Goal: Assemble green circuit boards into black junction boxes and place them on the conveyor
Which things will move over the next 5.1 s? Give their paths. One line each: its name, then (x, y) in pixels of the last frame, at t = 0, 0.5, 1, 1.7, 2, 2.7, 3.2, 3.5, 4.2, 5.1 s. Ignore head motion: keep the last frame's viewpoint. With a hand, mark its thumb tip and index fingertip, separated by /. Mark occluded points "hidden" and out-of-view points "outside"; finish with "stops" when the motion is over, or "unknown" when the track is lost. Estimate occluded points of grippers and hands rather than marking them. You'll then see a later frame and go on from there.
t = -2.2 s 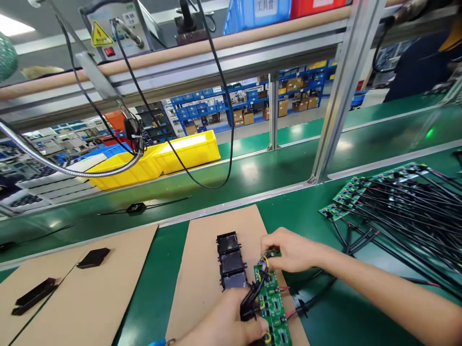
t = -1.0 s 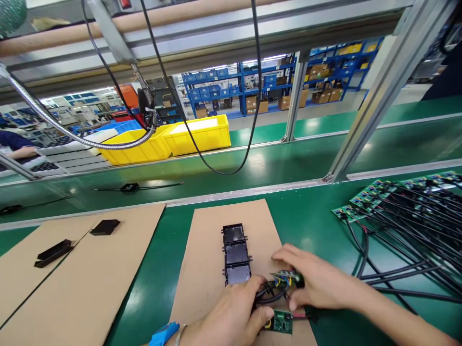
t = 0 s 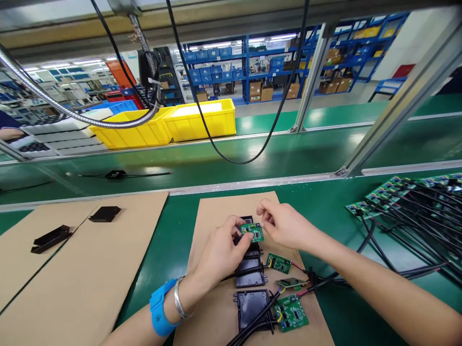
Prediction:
green circuit board with black cables: (252, 233) (237, 239) (236, 239) (241, 245) (242, 242) (245, 238) (248, 238) (246, 236) stops
black junction box: (249, 250) (249, 250) (241, 246) (242, 247) (242, 245) (246, 241) (248, 242) (248, 240) (247, 239) (248, 236)
left hand: (248, 233)/(245, 226) (239, 249)/(241, 232) (235, 254)/(240, 235) (223, 249)/(229, 255) (223, 254)/(230, 256) (236, 251)/(242, 245) (245, 256)/(250, 254) (244, 257)/(250, 253) (239, 259)/(246, 258) (239, 255)/(256, 246)
right hand: (264, 225)/(255, 221) (252, 245)/(246, 240) (251, 244)/(248, 246) (248, 243)/(247, 245) (250, 243)/(247, 243) (251, 252)/(249, 236) (254, 250)/(250, 240) (267, 244)/(264, 236) (267, 238)/(267, 246) (266, 236)/(264, 242)

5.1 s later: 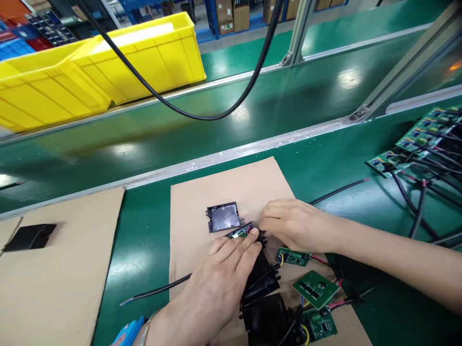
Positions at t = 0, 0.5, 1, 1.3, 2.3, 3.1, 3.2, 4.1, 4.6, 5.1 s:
green circuit board with black cables: (246, 237) (252, 245) (232, 223) (211, 141) (141, 168) stops
green circuit board with black cables: (294, 257) (294, 257) (294, 257) (294, 257) (250, 269) (247, 286) (248, 287) (259, 280) (252, 279) (250, 278)
black junction box: (247, 238) (252, 246) (232, 224) (211, 143) (141, 169) stops
left hand: (238, 266)/(260, 246) (234, 265)/(252, 235) (180, 241)/(182, 242) (174, 156)/(174, 145) (254, 278)/(252, 265) (245, 315)/(245, 280) (243, 312)/(246, 280) (245, 297)/(246, 265) (242, 295)/(246, 264) (233, 296)/(237, 273)
right hand: (271, 228)/(268, 235) (268, 228)/(267, 235) (277, 187)/(271, 189) (256, 132)/(247, 128) (274, 262)/(264, 251) (263, 280)/(261, 278) (262, 282)/(262, 279) (256, 270)/(258, 272) (254, 268)/(254, 270) (257, 265)/(255, 273)

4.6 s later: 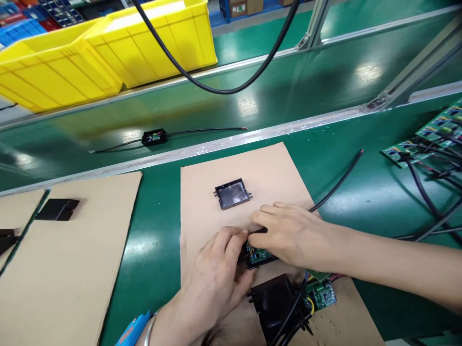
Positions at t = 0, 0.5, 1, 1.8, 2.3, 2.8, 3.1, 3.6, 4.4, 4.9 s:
green circuit board with black cables: (258, 253) (255, 251) (256, 250) (255, 250) (261, 248) (261, 245) stops
black junction box: (258, 254) (257, 252) (256, 250) (254, 250) (261, 247) (262, 245) stops
left hand: (248, 266)/(252, 238) (239, 265)/(244, 246) (241, 257)/(242, 264) (234, 257)/(241, 255) (244, 273)/(258, 258) (251, 267)/(266, 254) (252, 270)/(264, 254) (246, 270)/(264, 255) (245, 266)/(266, 252) (247, 270)/(268, 249)
right hand: (260, 243)/(259, 245) (263, 241)/(260, 248) (259, 242)/(258, 247) (244, 247)/(245, 239) (271, 261)/(263, 235) (279, 260)/(263, 235) (296, 230)/(286, 228) (276, 229)/(291, 243) (275, 231)/(289, 247) (297, 234)/(287, 243)

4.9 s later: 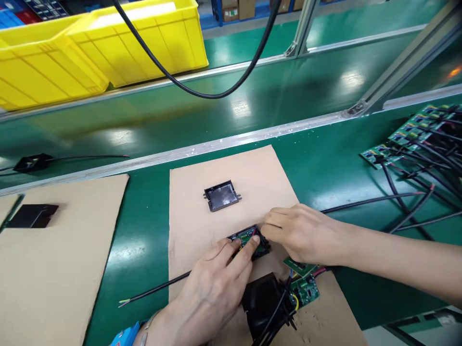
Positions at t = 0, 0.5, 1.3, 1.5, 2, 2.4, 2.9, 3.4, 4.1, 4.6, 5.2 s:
green circuit board with black cables: (249, 243) (254, 257) (247, 248) (239, 250) (239, 246) (222, 285) (221, 186) (147, 112) stops
green circuit board with black cables: (300, 266) (300, 266) (300, 266) (300, 266) (300, 266) (300, 266) (300, 266) (300, 266) (287, 245) (293, 259) (246, 245)
green circuit board with black cables: (304, 291) (304, 291) (304, 291) (304, 291) (304, 291) (304, 291) (304, 291) (304, 291) (304, 291) (280, 278) (282, 278)
black junction box: (250, 244) (255, 258) (248, 249) (240, 251) (240, 247) (222, 286) (222, 188) (148, 115) stops
black junction box: (266, 306) (266, 306) (266, 306) (266, 306) (266, 306) (266, 306) (266, 306) (266, 306) (262, 302) (246, 249) (248, 256)
left hand: (236, 272)/(256, 249) (237, 270)/(255, 252) (238, 268)/(257, 243) (244, 272)/(259, 247) (242, 269)/(258, 238) (205, 266)/(214, 239) (174, 194)/(178, 197) (185, 181)/(185, 173) (243, 299)/(250, 260) (220, 259)/(235, 241) (240, 250)/(240, 233)
right hand: (283, 234)/(274, 243) (272, 235)/(270, 237) (273, 240)/(271, 240) (274, 240)/(270, 240) (272, 233)/(274, 240) (289, 233)/(283, 231) (287, 159)/(280, 159) (282, 178)/(276, 178) (278, 255)/(271, 245) (292, 279)/(273, 255) (271, 233)/(254, 215)

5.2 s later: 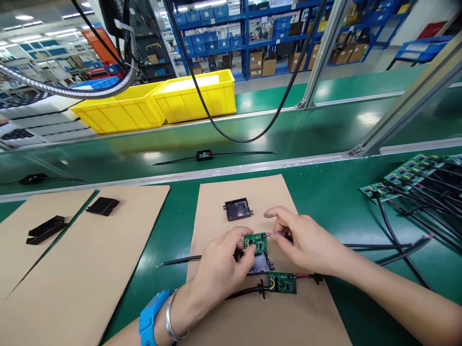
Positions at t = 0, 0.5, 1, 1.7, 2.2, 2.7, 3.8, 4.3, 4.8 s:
green circuit board with black cables: (255, 244) (249, 260) (250, 260) (249, 260) (250, 258) stops
black junction box: (258, 263) (258, 263) (253, 265) (253, 265) (252, 262) (250, 261) (250, 261) (250, 260) (243, 257)
left hand: (250, 245)/(251, 234) (244, 272)/(247, 246) (242, 271)/(249, 244) (243, 273)/(248, 246) (231, 262)/(232, 269) (220, 267)/(231, 268) (222, 262)/(231, 266) (225, 257)/(230, 261) (230, 265)/(235, 269)
right hand: (274, 236)/(263, 222) (262, 257)/(260, 260) (256, 251)/(255, 255) (260, 249)/(260, 256) (263, 252)/(258, 260) (258, 250)/(257, 259) (257, 250)/(256, 257) (254, 253)/(256, 258) (248, 271)/(250, 273)

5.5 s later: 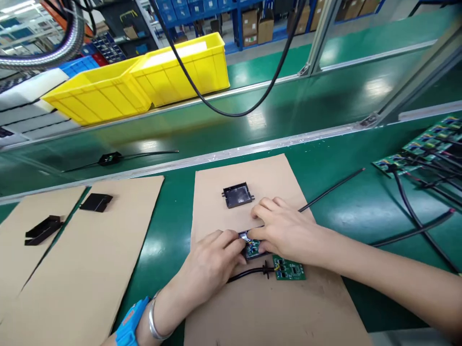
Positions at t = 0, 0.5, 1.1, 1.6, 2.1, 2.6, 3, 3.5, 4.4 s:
green circuit board with black cables: (253, 246) (251, 245) (257, 237) stops
black junction box: (253, 247) (252, 246) (257, 237) stops
left hand: (240, 253)/(246, 248) (240, 250)/(248, 245) (254, 256)/(269, 245) (254, 255)/(269, 246) (253, 251)/(267, 244) (252, 253)/(267, 246) (252, 252)/(267, 246) (254, 259)/(270, 243) (230, 244)/(238, 225)
right hand: (260, 240)/(257, 238) (259, 240)/(255, 239) (289, 230)/(279, 237) (281, 236)/(282, 244) (282, 235)/(279, 243) (281, 234)/(274, 245) (287, 233)/(283, 245) (283, 234)/(280, 242) (285, 228)/(278, 230)

